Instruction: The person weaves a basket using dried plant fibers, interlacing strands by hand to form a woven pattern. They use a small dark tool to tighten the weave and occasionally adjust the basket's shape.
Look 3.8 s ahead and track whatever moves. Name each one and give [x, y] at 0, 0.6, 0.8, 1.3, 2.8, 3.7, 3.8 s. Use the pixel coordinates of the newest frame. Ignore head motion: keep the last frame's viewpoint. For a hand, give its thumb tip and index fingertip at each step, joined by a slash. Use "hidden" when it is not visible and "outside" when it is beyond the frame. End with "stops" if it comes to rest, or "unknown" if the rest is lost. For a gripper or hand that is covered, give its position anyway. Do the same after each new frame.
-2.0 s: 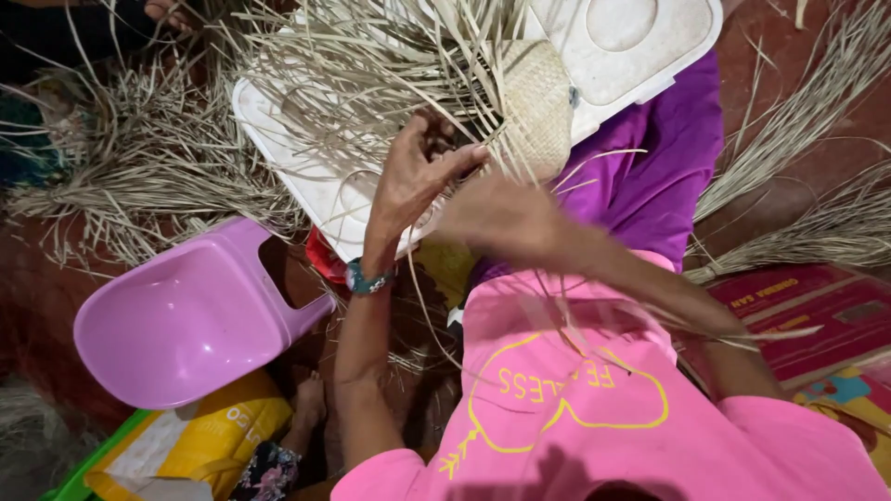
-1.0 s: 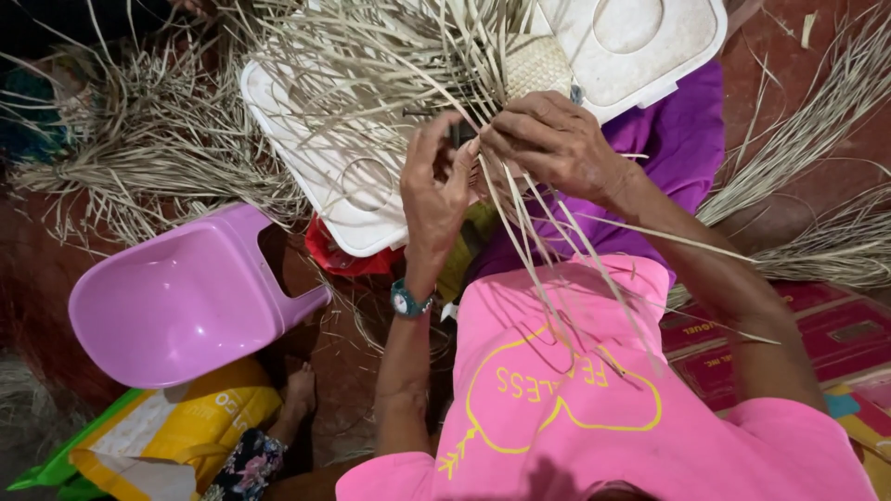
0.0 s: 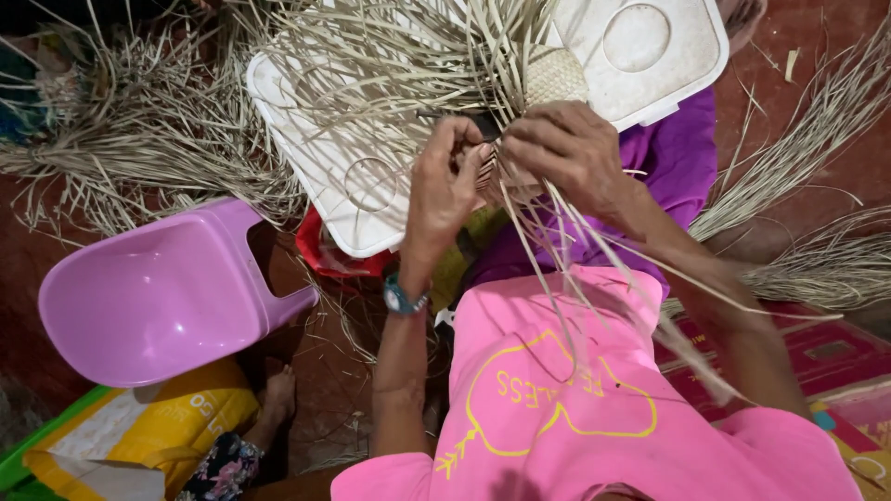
left hand: [484, 151]/[482, 143] [497, 150]/[489, 110] [504, 153]/[493, 103] [499, 160]/[520, 126] [503, 150]/[486, 126] stops
right hand: [509, 155]/[504, 143] [509, 144]/[503, 139] [529, 125]/[532, 108] [534, 118]/[568, 88] [522, 144]/[525, 138] [526, 154]/[526, 130] [523, 141]/[523, 123]

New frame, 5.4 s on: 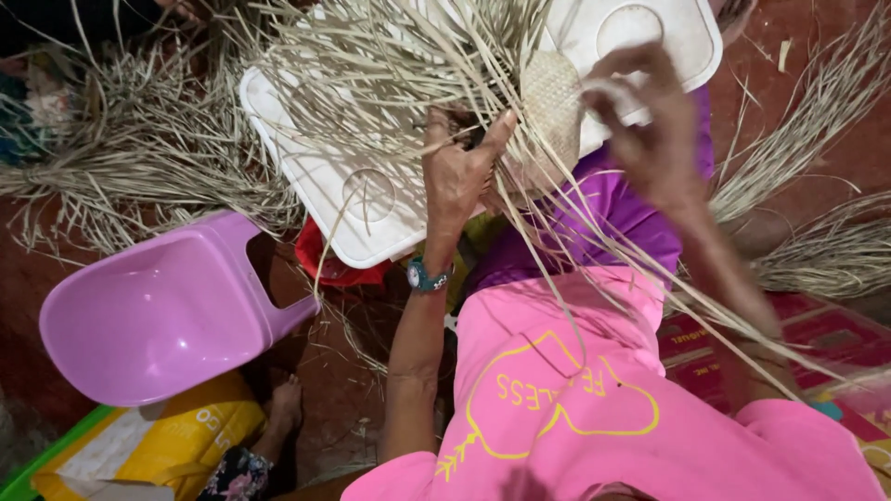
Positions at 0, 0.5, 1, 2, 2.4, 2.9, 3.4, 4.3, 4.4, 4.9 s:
partly woven straw basket with loose strands: [529, 109] [521, 110] [518, 97] [507, 89] [511, 93] [518, 108] [517, 120] stops
left hand: [509, 120]/[448, 100] [496, 124]/[455, 96] [461, 131]/[451, 129] [384, 212]/[379, 188] [468, 144]/[454, 124] [481, 152]/[484, 122] [487, 155]/[470, 144] [497, 163]/[505, 128] [494, 168]/[511, 132] [493, 158]/[482, 142]
right hand: [586, 91]/[598, 74] [530, 136]/[523, 134] [514, 170]/[486, 159] [494, 153]/[496, 135] [494, 144]/[493, 132] [510, 141]/[502, 128] [515, 174]/[508, 161] [531, 153]/[531, 115] [532, 144]/[539, 112] [505, 153]/[504, 137]

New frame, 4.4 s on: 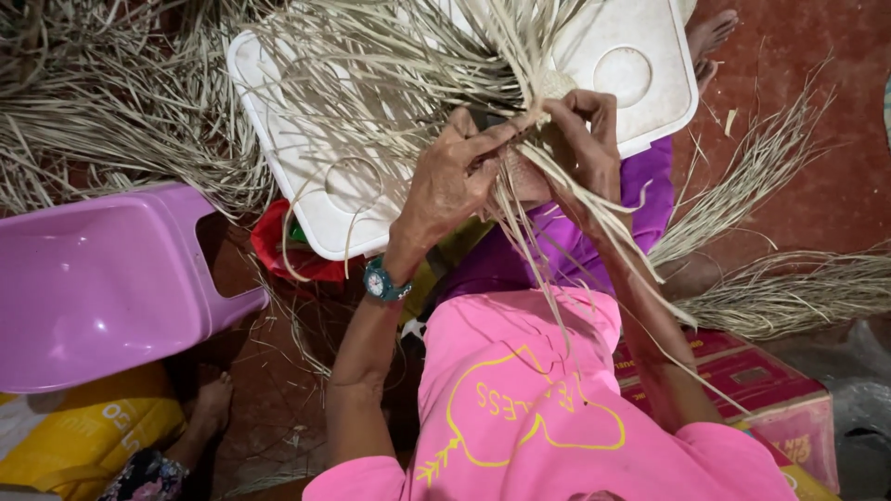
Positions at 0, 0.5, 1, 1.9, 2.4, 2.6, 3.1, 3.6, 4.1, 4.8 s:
partly woven straw basket with loose strands: [532, 114] [530, 111] [529, 117] [527, 111] [526, 110] [520, 105] [540, 107] [556, 102] [542, 95] [554, 93]
left hand: [496, 160]/[520, 126] [498, 148]/[492, 130] [502, 147]/[479, 135] [506, 151]/[474, 117] [514, 134]/[464, 99] [501, 147]/[469, 109] [502, 151]/[459, 106] [488, 149]/[457, 103] [489, 131]/[447, 123] [535, 124]/[496, 125]
right hand: [539, 140]/[550, 110] [508, 147]/[511, 129] [527, 169]/[521, 153] [525, 139]/[532, 114] [513, 154]/[516, 129] [510, 145]/[506, 125] [591, 175]/[565, 134] [572, 123]/[557, 107] [553, 171]/[550, 116] [544, 136]/[544, 106]

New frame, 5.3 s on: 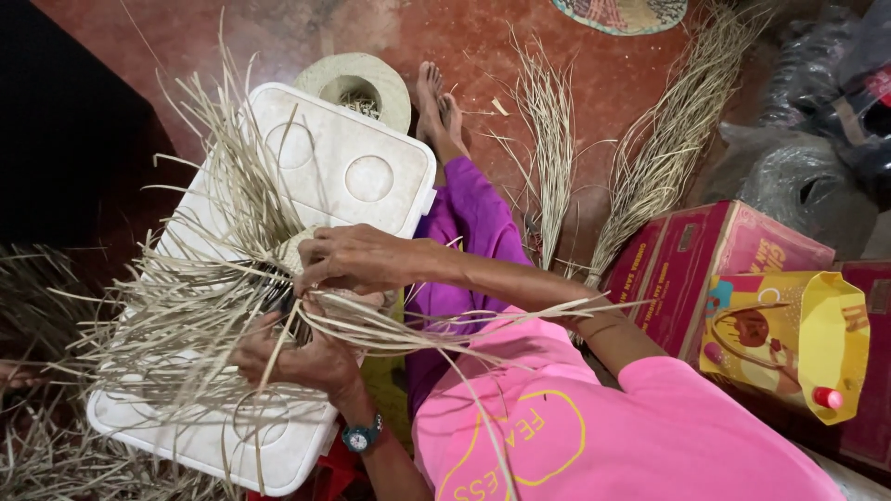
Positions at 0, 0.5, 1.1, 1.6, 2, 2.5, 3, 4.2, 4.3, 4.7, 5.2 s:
partly woven straw basket with loose strands: [295, 270] [298, 269] [297, 276] [299, 274] [301, 274] [307, 281] [319, 275] [305, 289] [294, 288] [292, 310] [288, 316]
left hand: [304, 296]/[281, 315] [312, 290]/[285, 322] [304, 293]/[274, 313] [313, 295]/[274, 320] [310, 304]/[276, 312] [285, 294]/[279, 322] [297, 332]/[287, 348] [281, 351]/[269, 345] [282, 335]/[271, 335] [279, 360]/[271, 370] [280, 360]/[281, 378]
right hand: [316, 291]/[297, 291] [329, 273]/[299, 290] [307, 305]/[286, 280] [344, 313]/[297, 295] [315, 321]/[318, 306] [326, 327]/[302, 297] [338, 324]/[308, 310] [346, 335]/[319, 336] [350, 302]/[315, 302] [354, 304]/[307, 315] [316, 341]/[303, 341]

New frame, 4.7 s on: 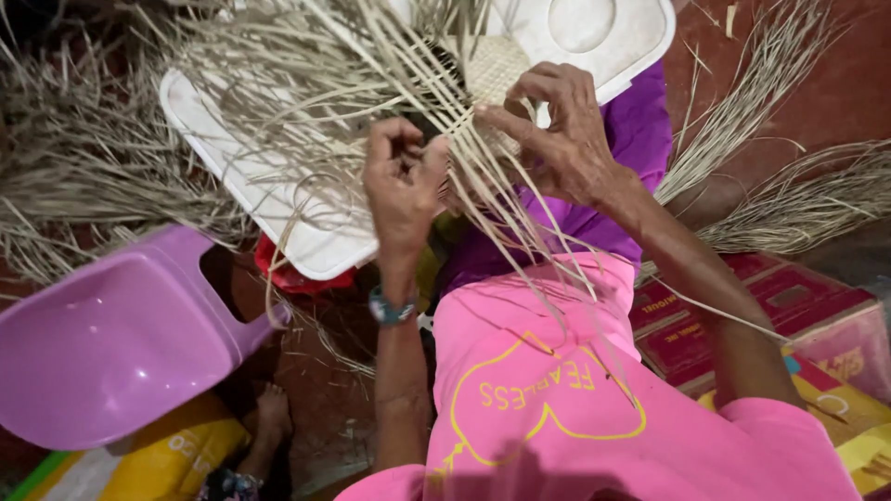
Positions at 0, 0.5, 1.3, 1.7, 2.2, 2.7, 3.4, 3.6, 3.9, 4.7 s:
partly woven straw basket with loose strands: [476, 92] [476, 96] [490, 88] [488, 90] [483, 85] [480, 94] [493, 104] [491, 99] [502, 104] [474, 92]
left hand: [437, 139]/[421, 143] [441, 140]/[426, 160] [461, 141]/[458, 113] [461, 134]/[474, 100] [453, 128]/[444, 124] [459, 133]/[432, 125] [432, 142]/[408, 167] [437, 148]/[405, 176] [444, 137]/[407, 173] [440, 115]/[403, 132]
right hand: [520, 134]/[490, 110] [477, 146]/[466, 136] [537, 95]/[521, 78] [496, 104]/[506, 67] [485, 99]/[472, 95] [547, 123]/[470, 79] [505, 183]/[473, 152] [482, 151]/[453, 124] [517, 200]/[476, 155] [477, 157]/[462, 125]

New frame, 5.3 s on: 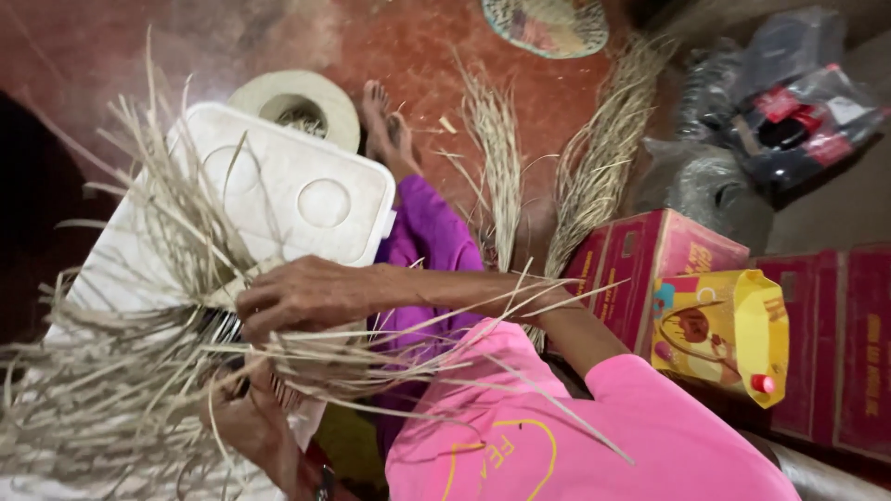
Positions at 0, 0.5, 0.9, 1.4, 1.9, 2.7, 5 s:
partly woven straw basket with loose strands: [253, 315] [246, 309] [237, 333] [230, 339] [243, 332] [229, 358] [220, 361]
left hand: [251, 351]/[250, 389] [266, 385]/[249, 385] [259, 347]/[194, 371] [239, 344]/[207, 373] [258, 344]/[195, 370] [239, 372]/[203, 396] [223, 385]/[211, 372]
right hand: [260, 345]/[252, 340] [269, 337]/[260, 330] [247, 335]/[237, 321] [263, 347]/[245, 327] [226, 268]/[229, 271] [275, 374]/[261, 367] [215, 371]/[198, 366]

